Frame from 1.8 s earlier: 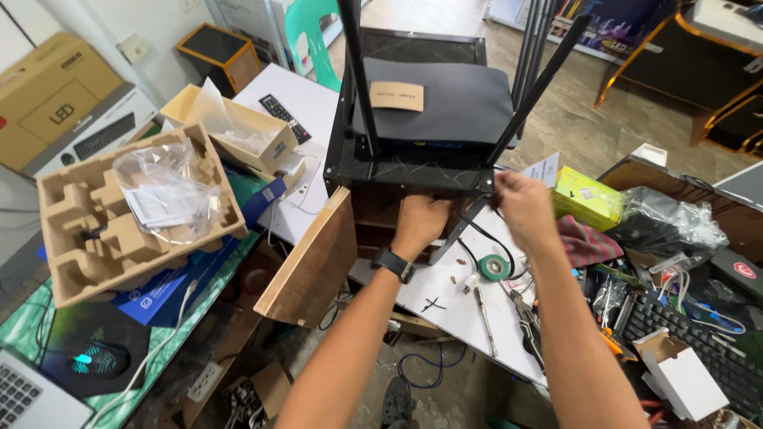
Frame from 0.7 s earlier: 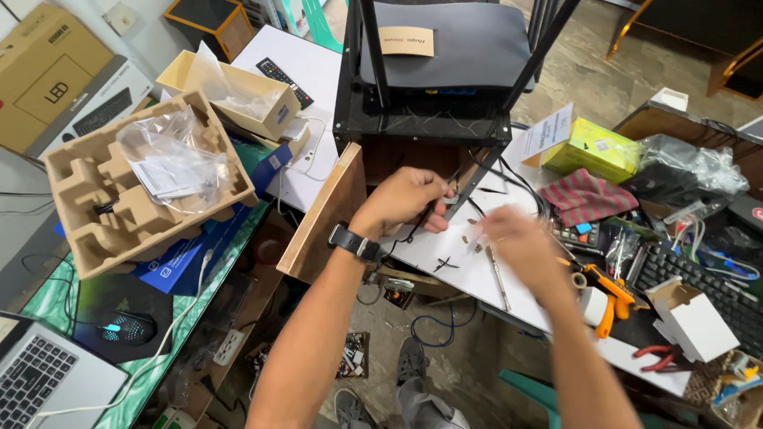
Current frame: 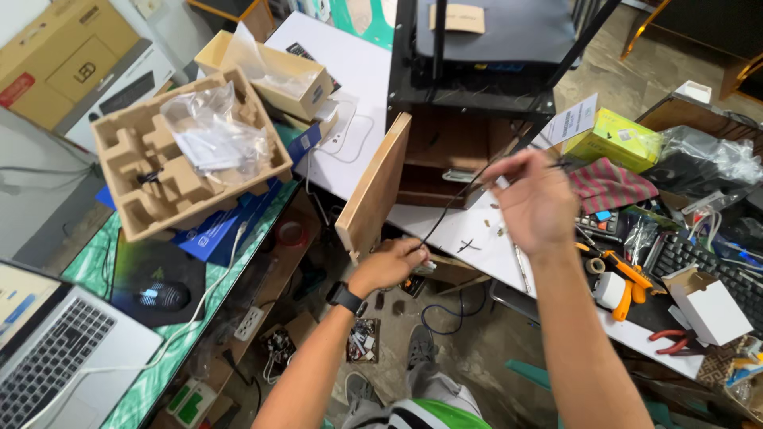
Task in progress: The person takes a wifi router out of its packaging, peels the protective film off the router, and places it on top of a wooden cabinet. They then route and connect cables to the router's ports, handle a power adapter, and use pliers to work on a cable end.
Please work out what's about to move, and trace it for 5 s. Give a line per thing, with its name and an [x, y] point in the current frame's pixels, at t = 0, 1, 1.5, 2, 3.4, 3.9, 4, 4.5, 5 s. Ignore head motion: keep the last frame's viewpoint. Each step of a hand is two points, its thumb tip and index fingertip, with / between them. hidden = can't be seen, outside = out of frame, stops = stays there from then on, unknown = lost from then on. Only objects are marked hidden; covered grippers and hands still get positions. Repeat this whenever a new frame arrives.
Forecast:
black power adapter: [412, 285] [428, 269] [435, 262] [456, 181] [444, 148] [461, 147] [467, 146] [465, 156] [445, 155]
thin black adapter cable: [453, 203] [483, 224] [524, 179] [558, 207] [561, 168] [539, 154] [535, 133] [533, 125] [575, 146]
left hand: [421, 254]/[420, 261] [427, 234]/[452, 246] [421, 251]/[425, 254] [451, 192]/[448, 171] [430, 146]/[448, 138] [449, 135]/[470, 133] [452, 134]/[473, 135] [460, 152]/[463, 148] [436, 156]/[443, 146]
right hand: [543, 157]/[518, 161] [555, 187]/[520, 202] [687, 178]/[632, 196] outside/[731, 230] [627, 174]/[627, 176] [561, 150]/[561, 131] [537, 138]/[538, 112] [545, 120]/[542, 120] [647, 154]/[644, 166]

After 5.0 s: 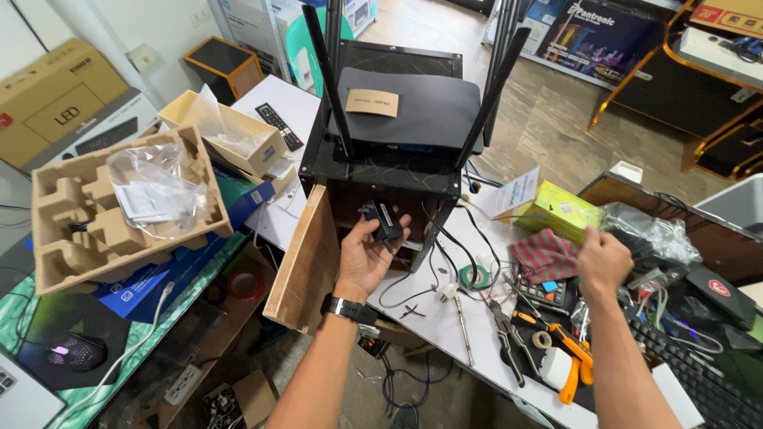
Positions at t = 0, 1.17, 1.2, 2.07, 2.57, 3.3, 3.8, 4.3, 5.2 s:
black power adapter: [384, 220] [396, 209] [398, 209] hidden hidden hidden hidden hidden hidden
thin black adapter cable: [525, 216] [502, 195] [501, 200] [499, 237] [483, 247] [478, 242] [471, 240] [464, 238] [438, 270]
left hand: [374, 221]/[383, 211] [382, 193]/[400, 198] [383, 192]/[400, 194] [466, 148]/[481, 146] [477, 126]/[496, 131] [484, 124]/[497, 123] [497, 117]/[505, 112] [506, 108]/[508, 107] [445, 179]/[440, 167]
right hand: [590, 228]/[590, 239] [535, 216]/[534, 219] [541, 220]/[540, 223] [516, 225]/[519, 210] [502, 207]/[504, 190] [497, 201]/[499, 183] unknown

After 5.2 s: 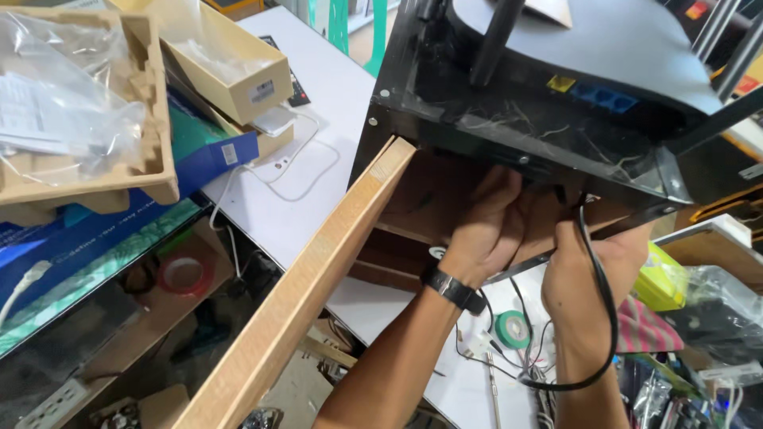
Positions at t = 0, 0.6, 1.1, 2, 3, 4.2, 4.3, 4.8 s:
thin black adapter cable: [531, 346] [531, 346] [531, 346] [531, 346] [564, 235] [695, 295] [689, 308] [668, 244]
left hand: [513, 188]/[509, 169] [502, 170]/[517, 154] [484, 176]/[499, 175] [444, 311]/[450, 306] [459, 223]/[460, 214] [600, 359]/[612, 350] [554, 304]/[561, 290] [538, 253]/[538, 239]
right hand: [570, 209]/[600, 179] [560, 209]/[583, 182] [532, 232]/[544, 226] [523, 304]/[532, 263] [580, 204]/[565, 214] outside outside/[734, 352] [708, 243]/[695, 229]

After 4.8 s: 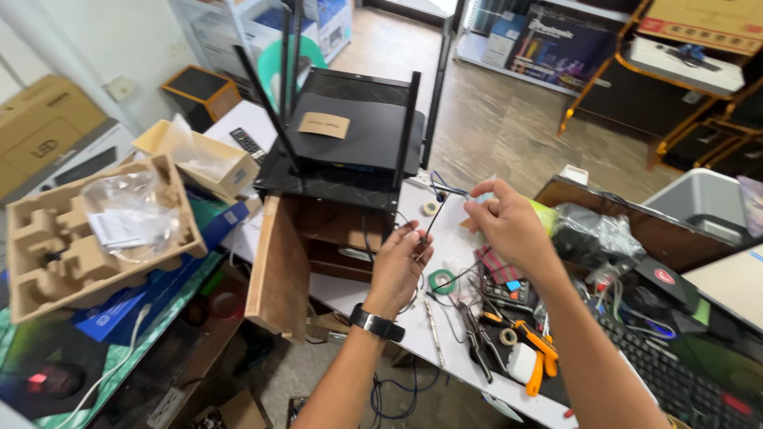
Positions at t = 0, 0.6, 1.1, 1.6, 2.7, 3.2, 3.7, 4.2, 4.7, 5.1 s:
thin black adapter cable: [436, 217] [413, 228] [422, 245] [419, 232] [423, 222] [427, 223] [419, 237] [415, 244] [412, 233] [412, 243]
left hand: [413, 234]/[415, 225] [408, 231]/[424, 223] [413, 226]/[424, 229] [415, 233]/[429, 225] [415, 221]/[429, 218] [411, 219]/[429, 213] [408, 224]/[417, 220] [411, 225]/[415, 236] [418, 227]/[428, 239] [403, 240]/[419, 240]
right hand: [469, 208]/[471, 201] [418, 239]/[418, 220] [444, 274]/[440, 269] [435, 243]/[437, 234] [458, 196]/[450, 194] [456, 243]/[451, 233] [503, 250]/[494, 245] [466, 252]/[455, 252] [434, 204]/[432, 207] [421, 248]/[424, 249]

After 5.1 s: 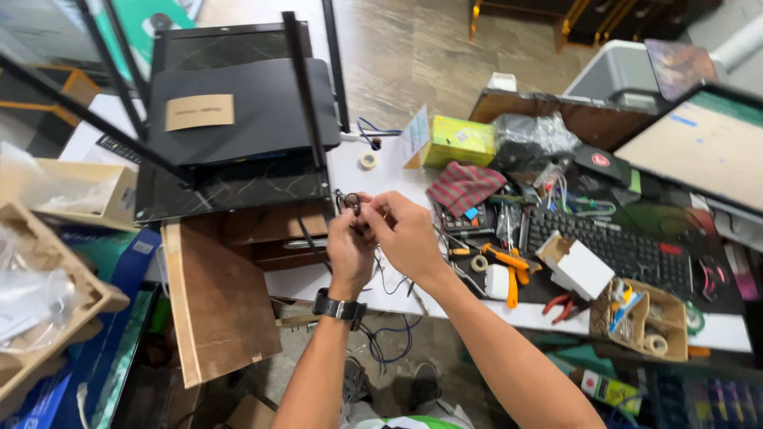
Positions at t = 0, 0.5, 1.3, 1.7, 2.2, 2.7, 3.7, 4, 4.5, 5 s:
thin black adapter cable: [356, 212] [366, 217] [358, 206] [365, 216] [376, 220] [364, 220] [364, 204] [368, 214] [362, 205] [368, 228]
left hand: [345, 207]/[363, 201] [346, 190]/[363, 210] [357, 190]/[373, 204] [361, 196]/[374, 202] [365, 195]/[374, 201] [362, 201]/[361, 215] [340, 184]/[376, 203] [338, 184]/[364, 203] [364, 188]/[377, 208] [348, 183]/[364, 205]
right hand: [368, 211]/[371, 210] [386, 251]/[385, 237] [375, 195]/[387, 206] [386, 210]/[379, 210] [433, 257]/[453, 262] [429, 232]/[435, 229] [388, 211]/[381, 195] [428, 256]/[425, 256] [388, 193]/[389, 186] [403, 246]/[394, 248]

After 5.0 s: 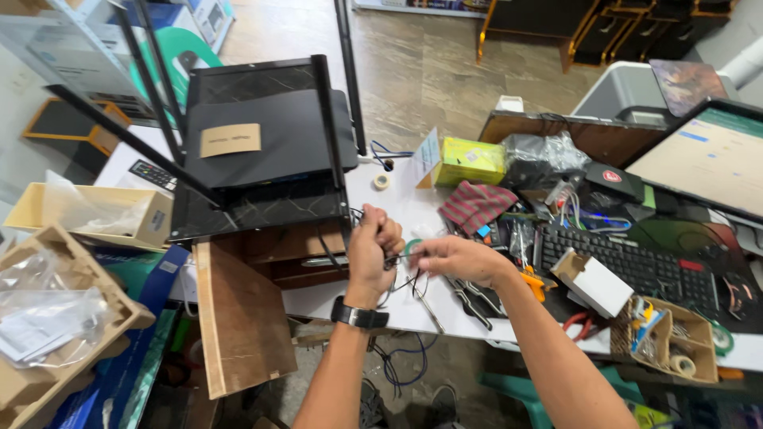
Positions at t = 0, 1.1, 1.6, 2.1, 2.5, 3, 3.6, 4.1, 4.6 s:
thin black adapter cable: [384, 248] [383, 262] [376, 261] [373, 241] [370, 231] [362, 219] [350, 213] [347, 218] [346, 217]
left hand: [365, 204]/[380, 226] [354, 210]/[374, 235] [367, 217]/[381, 243] [367, 219]/[382, 247] [383, 213]/[395, 233] [367, 205]/[374, 218] [355, 199]/[361, 208] [353, 205]/[351, 215] [349, 206]/[357, 207]
right hand: [418, 264]/[409, 267] [417, 287]/[415, 289] [395, 234]/[398, 224] [389, 224]/[388, 217] [391, 225]/[386, 214] [377, 224]/[368, 211] [369, 229]/[351, 222] [367, 245]/[356, 247] [369, 241]/[366, 242]

